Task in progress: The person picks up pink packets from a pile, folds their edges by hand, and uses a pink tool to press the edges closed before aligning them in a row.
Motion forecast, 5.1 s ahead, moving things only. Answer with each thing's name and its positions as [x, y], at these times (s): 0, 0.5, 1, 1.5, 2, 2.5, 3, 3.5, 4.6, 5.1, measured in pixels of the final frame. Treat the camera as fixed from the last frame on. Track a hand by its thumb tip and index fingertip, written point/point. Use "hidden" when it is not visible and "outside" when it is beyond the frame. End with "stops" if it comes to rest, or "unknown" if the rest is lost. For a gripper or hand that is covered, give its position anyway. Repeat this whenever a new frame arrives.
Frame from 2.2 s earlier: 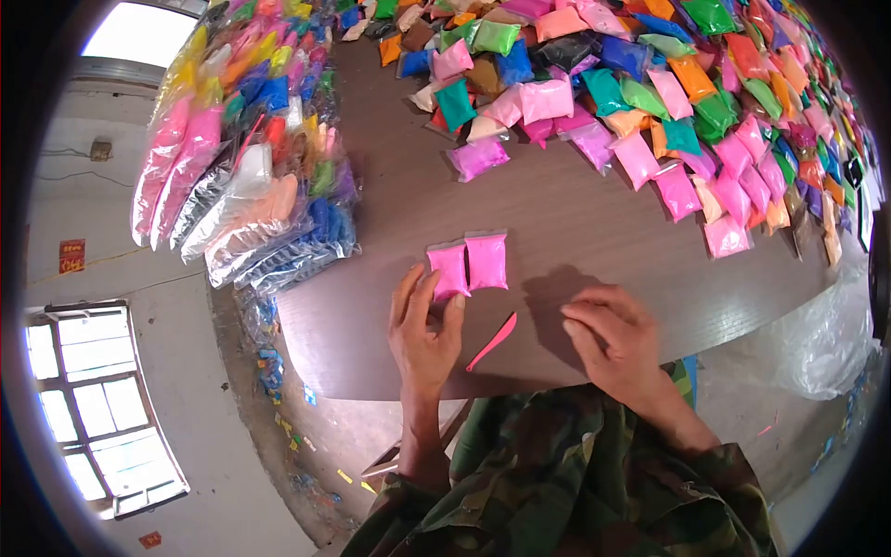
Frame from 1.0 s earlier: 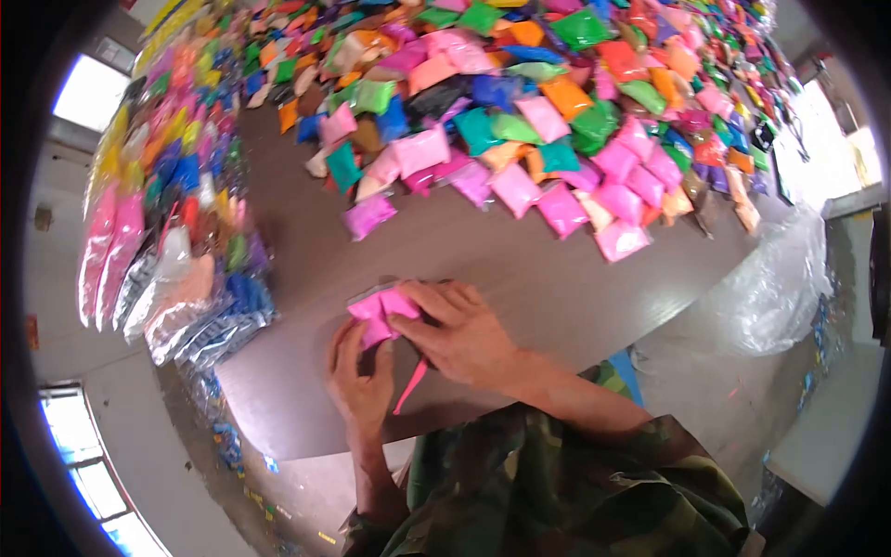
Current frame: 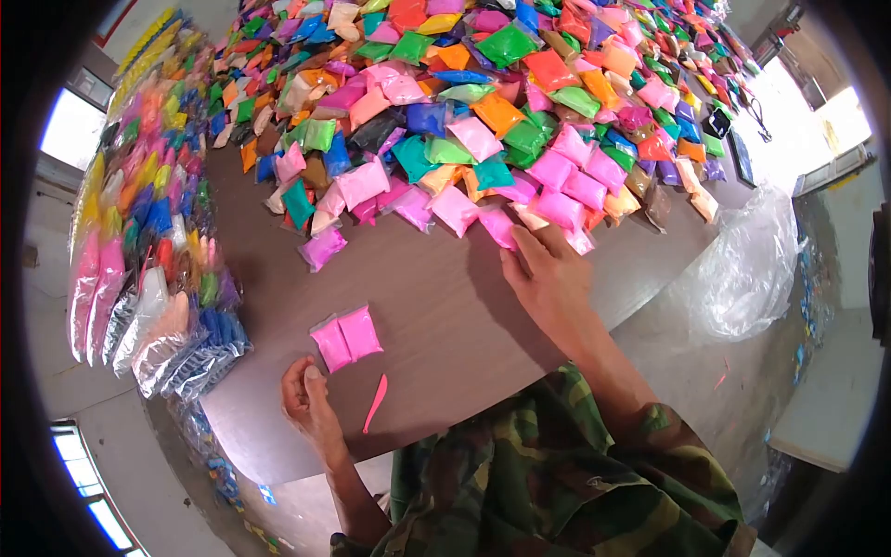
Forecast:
bright pink packet: [500, 227] [434, 359] [447, 369] [439, 373] [440, 369] [451, 359] [459, 363] [442, 369] [446, 365] [447, 352]
left hand: [310, 369]/[306, 359] [436, 376]/[428, 357] [439, 378]/[437, 373] [431, 376]/[431, 373] [439, 381]/[440, 374] [451, 382]/[444, 376] [441, 381]/[438, 363] [426, 368]/[425, 365] [443, 379]/[434, 363] [441, 381]/[434, 369]
right hand: [507, 252]/[514, 227] [463, 369]/[446, 367] [458, 376]/[447, 368] [451, 376]/[445, 367] [451, 372]/[446, 364] [450, 365]/[445, 356] [454, 370]/[450, 364] [446, 371]/[444, 362] [453, 362]/[446, 348] [450, 366]/[445, 335]

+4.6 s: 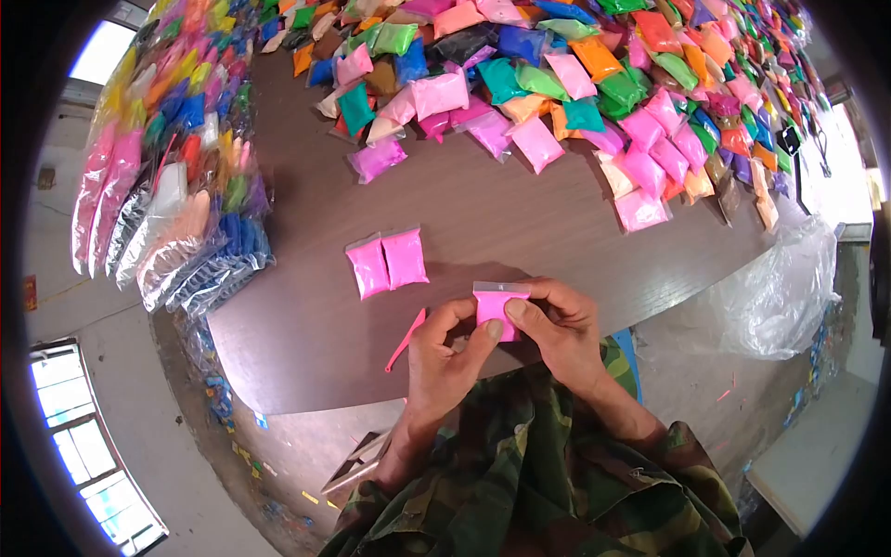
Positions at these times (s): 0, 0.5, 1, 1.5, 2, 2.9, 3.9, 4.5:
pink plastic knife tool: [406, 340] [406, 340] [406, 340] [406, 340] [406, 340] [406, 340] [413, 338] [450, 347]
left hand: [495, 325]/[487, 306] [491, 327]/[484, 313] [489, 325]/[484, 311] [488, 319]/[479, 311] [488, 319]/[486, 311] [502, 327]/[496, 315] [414, 345]/[406, 341] [445, 343]/[444, 334]
right hand: [512, 308]/[506, 291] [508, 312]/[507, 276] [504, 317]/[501, 297] [501, 316]/[499, 307] [503, 318]/[495, 306] [511, 316]/[507, 292] [523, 318]/[536, 283] [517, 350]/[515, 311]

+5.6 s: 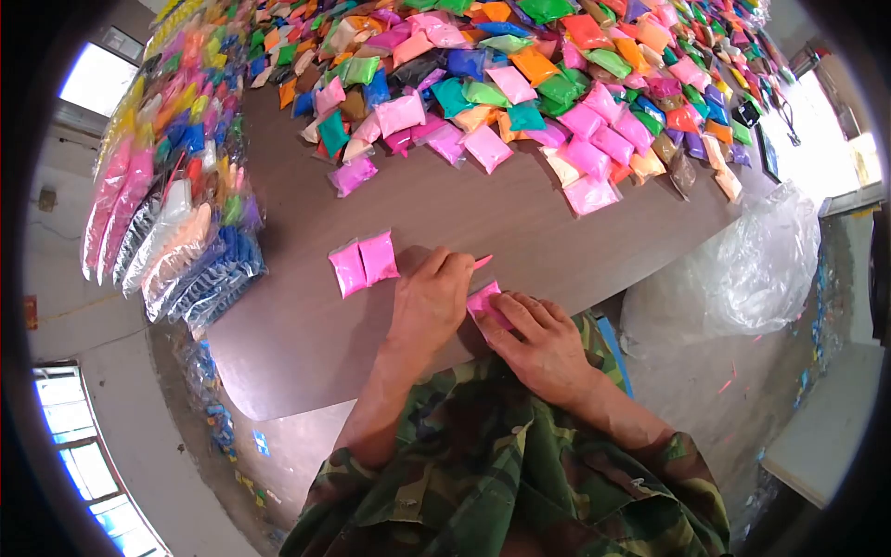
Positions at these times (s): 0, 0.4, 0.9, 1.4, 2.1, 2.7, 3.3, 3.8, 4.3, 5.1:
pink plastic knife tool: [480, 263] [462, 289] [474, 294] hidden hidden [472, 291] [447, 293] [464, 323] [467, 324] [451, 308]
left hand: [469, 271]/[466, 268] [449, 298]/[447, 291] [464, 309]/[463, 304] [469, 312]/[479, 293] [467, 306]/[469, 298] [460, 317]/[465, 302] [445, 317]/[445, 310] [463, 345]/[462, 338] [465, 344]/[463, 341] [443, 333]/[444, 323]
right hand: [505, 345]/[488, 313] [503, 342]/[487, 312] [509, 337]/[491, 311] [501, 334]/[488, 316] [495, 335]/[488, 316] [491, 333]/[485, 313] stops

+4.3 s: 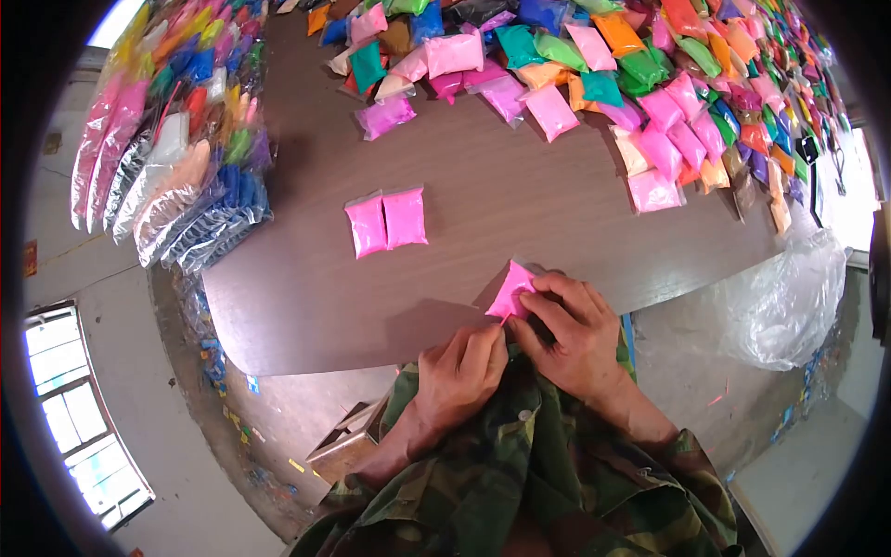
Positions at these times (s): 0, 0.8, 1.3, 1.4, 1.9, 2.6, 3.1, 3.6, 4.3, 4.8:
bright pink packet: [514, 291] [513, 291] [516, 292] [514, 293] [517, 295] [516, 296] [516, 298] [518, 296] [448, 206] [443, 203]
pink plastic knife tool: [504, 319] [489, 300] hidden hidden hidden [488, 263] [342, 255] stops
left hand: [492, 333]/[492, 331] [470, 319]/[474, 309] [485, 287]/[491, 278] [489, 298]/[494, 289] [494, 283]/[501, 275] [475, 278]/[475, 272] [336, 268]/[334, 265] stops
right hand: [518, 321]/[527, 298] [517, 322]/[524, 300] [531, 318]/[527, 296] [535, 318]/[527, 296] [542, 321]/[529, 298] [535, 329]/[526, 302] [523, 352]/[521, 305] [521, 344]/[510, 309] [447, 238]/[437, 207] [440, 233]/[429, 202]

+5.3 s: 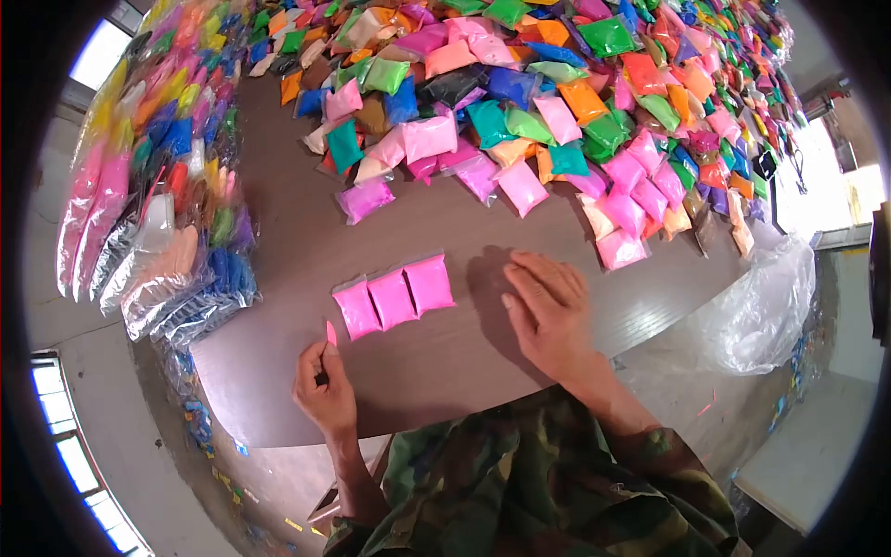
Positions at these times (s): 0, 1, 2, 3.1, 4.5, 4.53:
pale pink packet: [621, 249] [615, 253] [602, 286] [524, 197] [505, 216] [505, 216]
right hand: [512, 296]/[513, 272] [614, 275]/[635, 252] [642, 277]/[617, 283] [550, 173]/[550, 166] [619, 243]/[626, 215] [620, 242]/[626, 214]

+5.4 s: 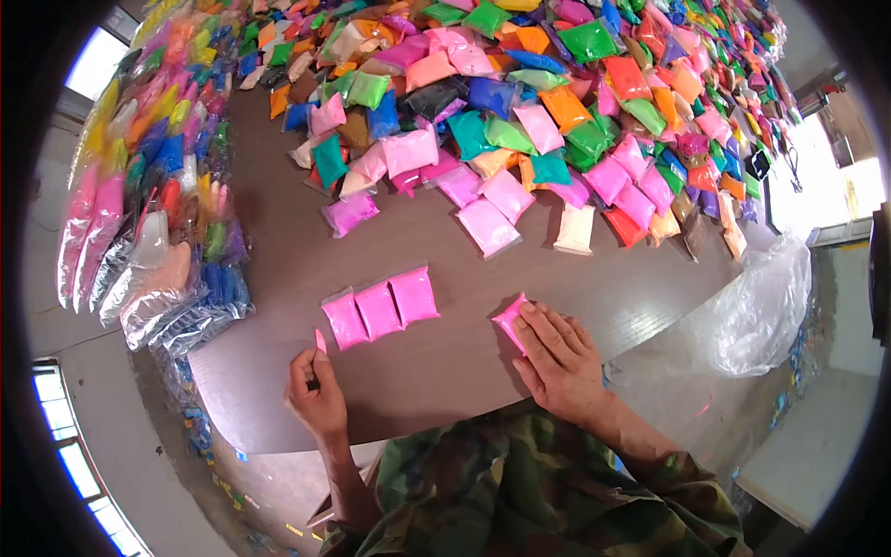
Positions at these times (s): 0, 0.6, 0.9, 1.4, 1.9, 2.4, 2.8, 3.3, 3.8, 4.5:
pink plastic knife tool: [320, 343] [322, 345] [323, 345] [323, 345] [322, 348] [475, 341] [500, 346] hidden hidden hidden
bright pink packet: [517, 322] [515, 332] [513, 334] [511, 332] [508, 338] [514, 343] [516, 345] [518, 338] [522, 340] [524, 332]
left hand: [317, 354]/[315, 352] [318, 357]/[318, 354] [318, 356]/[317, 354] [318, 357]/[318, 354] [317, 361]/[318, 357] [467, 356]/[462, 342] [490, 355]/[490, 345] [500, 345]/[499, 339] [507, 341]/[506, 339] [510, 331]/[511, 328]
right hand: [521, 360]/[520, 322] [520, 376]/[517, 336] [524, 368]/[512, 348] [515, 373]/[499, 340] [508, 372]/[495, 343] [521, 366]/[503, 341] [518, 369]/[518, 354] [521, 362]/[520, 350] stops

